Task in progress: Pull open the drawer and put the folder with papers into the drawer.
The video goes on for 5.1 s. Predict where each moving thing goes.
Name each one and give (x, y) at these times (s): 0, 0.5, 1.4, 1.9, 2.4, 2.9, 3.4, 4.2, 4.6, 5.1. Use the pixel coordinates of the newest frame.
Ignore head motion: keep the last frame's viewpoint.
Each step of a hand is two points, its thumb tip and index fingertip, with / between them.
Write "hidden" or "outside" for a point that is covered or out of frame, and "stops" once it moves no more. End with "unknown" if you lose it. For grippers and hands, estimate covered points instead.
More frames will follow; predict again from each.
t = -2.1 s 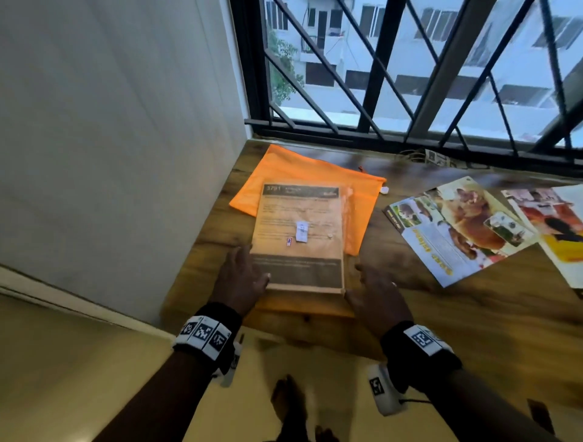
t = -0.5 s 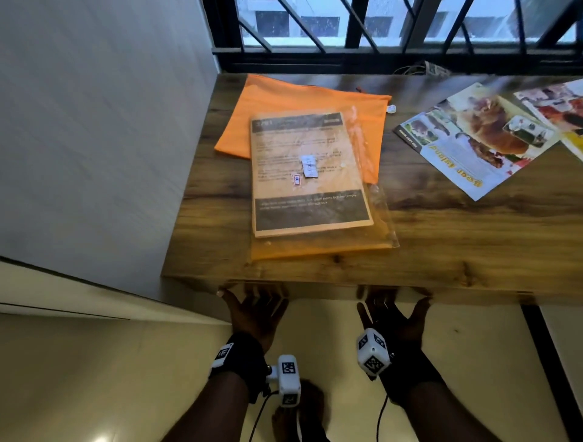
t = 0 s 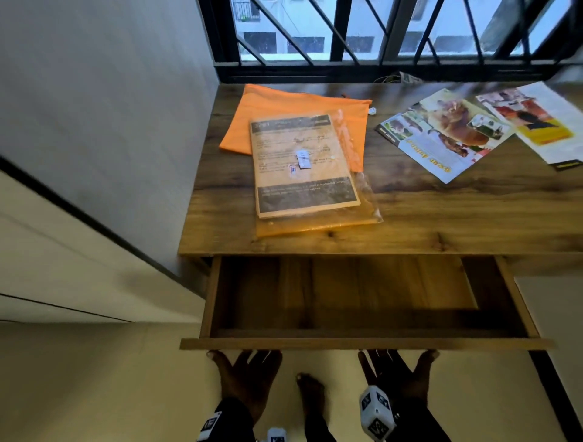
transparent folder with papers: (308, 170) (308, 170) (308, 172) (302, 173) (302, 199) (308, 234) (359, 345) (354, 317) (352, 329) (353, 313)
wooden desk drawer: hidden (363, 331) (350, 313) (350, 313) (350, 313) (350, 313) (350, 313) (350, 313) (350, 313) (361, 339)

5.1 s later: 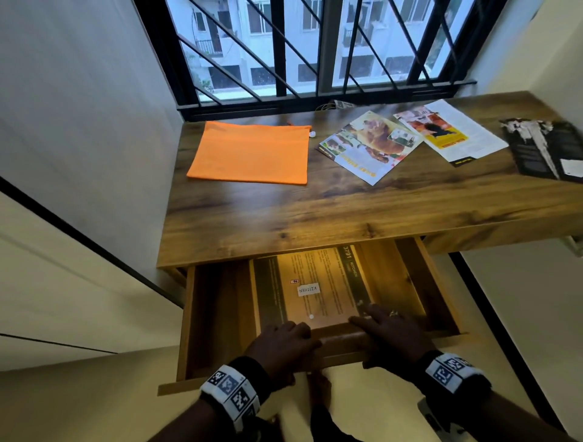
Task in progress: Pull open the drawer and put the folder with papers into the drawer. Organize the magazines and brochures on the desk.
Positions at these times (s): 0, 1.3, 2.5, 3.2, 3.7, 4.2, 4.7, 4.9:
wooden desk drawer: (312, 310) (316, 253) hidden hidden hidden hidden hidden hidden
Boar Island magazine page: (370, 146) (370, 146) (374, 142) (381, 149) (381, 154) (362, 166) stops
left hand: (291, 374)/(321, 336) (277, 267)/(288, 229) (352, 169)/(346, 160) (340, 164)/(332, 144) (358, 165)/(350, 159) (348, 163)/(333, 139) (343, 166)/(332, 144) (347, 174)/(339, 150)
right hand: (365, 362)/(348, 314) (338, 258)/(315, 225) (384, 163)/(376, 153) (382, 152)/(378, 158) (375, 145)/(375, 127) (382, 163)/(391, 155) (388, 169)/(382, 148) (388, 173)/(385, 149)

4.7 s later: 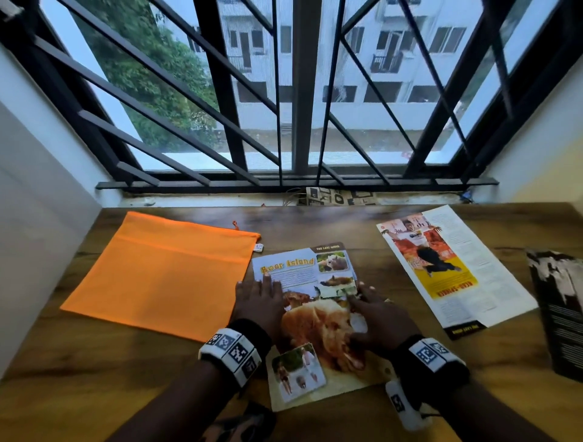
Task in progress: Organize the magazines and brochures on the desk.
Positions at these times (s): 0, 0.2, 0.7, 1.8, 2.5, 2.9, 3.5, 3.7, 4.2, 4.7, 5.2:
Boar Island magazine page: (316, 319) (317, 324) (315, 324) (303, 318) stops
white and yellow Head-Spinner magazine page: (453, 267) (453, 267) (453, 267) (437, 301) (442, 298) (446, 285) (440, 298) (450, 300) (439, 300) (431, 280) (364, 309)
left hand: (283, 317)/(275, 276) (285, 333)/(284, 286) (325, 347)/(321, 292) (407, 324)/(403, 275) (417, 324)/(401, 277) (441, 309)/(437, 295) (419, 300)/(398, 250) (422, 303)/(396, 250) (403, 280)/(398, 265) (392, 277)/(391, 263) (327, 315)/(319, 293)
right hand: (346, 337)/(346, 291) (344, 346)/(348, 297) (379, 333)/(385, 304) (456, 329)/(451, 311) (446, 339)/(450, 307) (450, 305)/(453, 273) (479, 279)/(477, 268) (462, 308)/(470, 290) (463, 316)/(454, 278) (479, 286)/(479, 274) (406, 307)/(402, 304)

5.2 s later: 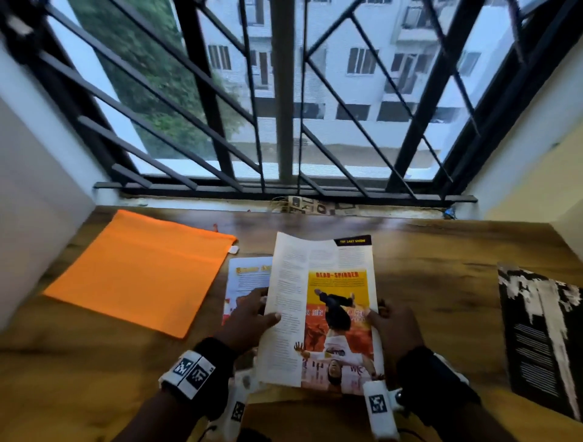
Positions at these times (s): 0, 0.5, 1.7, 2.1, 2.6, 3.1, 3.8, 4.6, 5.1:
white and yellow Head-Spinner magazine page: (322, 312) (274, 326) (352, 252) (372, 258) (385, 303) (391, 325) (393, 320) stops
black magazine page with tower: (545, 337) (545, 337) (545, 337) (545, 337) (545, 337) (545, 337) (557, 343) (551, 351) (541, 343)
left hand: (282, 314)/(278, 293) (234, 350)/(227, 305) (303, 263)/(298, 241) (322, 268)/(320, 251) (348, 302)/(342, 276) (359, 317)/(340, 276) (502, 356)/(491, 326) (497, 331)/(494, 295) (547, 375)/(516, 343)
right hand: (363, 313)/(360, 309) (318, 324)/(323, 316) (400, 268)/(398, 261) (426, 280)/(419, 273) (442, 323)/(436, 316) (468, 353)/(470, 341) (558, 365)/(560, 350) (555, 377)/(543, 363) (528, 348)/(531, 345)

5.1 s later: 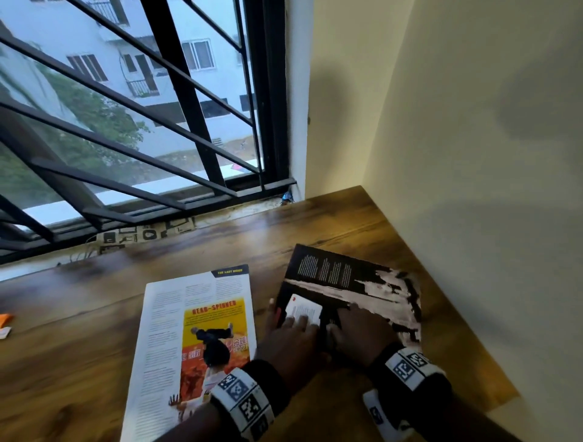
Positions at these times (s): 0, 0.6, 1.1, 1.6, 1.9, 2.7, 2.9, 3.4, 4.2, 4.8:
black magazine page with tower: (351, 308) (338, 306) (342, 288) (243, 337) (201, 354) (195, 351) (191, 338) (210, 268) (284, 279) (362, 307)
left hand: (331, 351)/(317, 323) (322, 343)/(299, 293) (294, 315)/(266, 274) (197, 346)/(184, 304) (157, 372)/(149, 321) (155, 370)/(145, 336) (130, 329)/(128, 314) (144, 302)/(149, 280) (240, 293)/(242, 284) (329, 309)/(325, 297)
right hand: (328, 323)/(339, 315) (353, 289)/(371, 267) (382, 265)/(389, 265) (290, 310)/(293, 317) (245, 333)/(255, 338) (240, 325)/(244, 315) (240, 316)/(242, 307) (263, 273)/(259, 266) (347, 285)/(342, 284) (418, 305)/(417, 297)

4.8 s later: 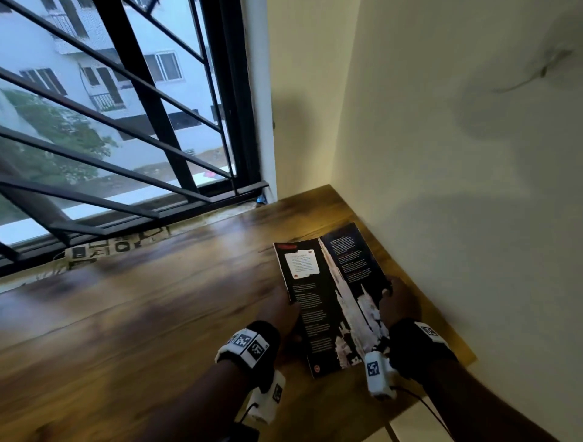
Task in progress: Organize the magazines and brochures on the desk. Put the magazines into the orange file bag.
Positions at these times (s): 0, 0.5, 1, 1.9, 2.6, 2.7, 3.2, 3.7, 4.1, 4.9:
orange file bag: outside outside outside outside (132, 345) (142, 339) (175, 346) (176, 348) (173, 349) (161, 345)
left hand: (305, 301)/(301, 290) (243, 312)/(236, 319) (70, 382)/(66, 387) outside/(45, 426) (121, 409)/(99, 364) (133, 404)/(113, 353) (157, 437)/(158, 354) (153, 427)/(152, 352) (153, 426)/(149, 350) (147, 401)/(124, 339)
right hand: (386, 290)/(386, 282) (300, 290)/(310, 274) (114, 365)/(121, 343) (18, 403)/(26, 374) (147, 381)/(175, 368) (160, 378)/(187, 366) (198, 330)/(214, 317) (213, 320)/(208, 307) (209, 321)/(210, 307) (200, 297)/(180, 315)

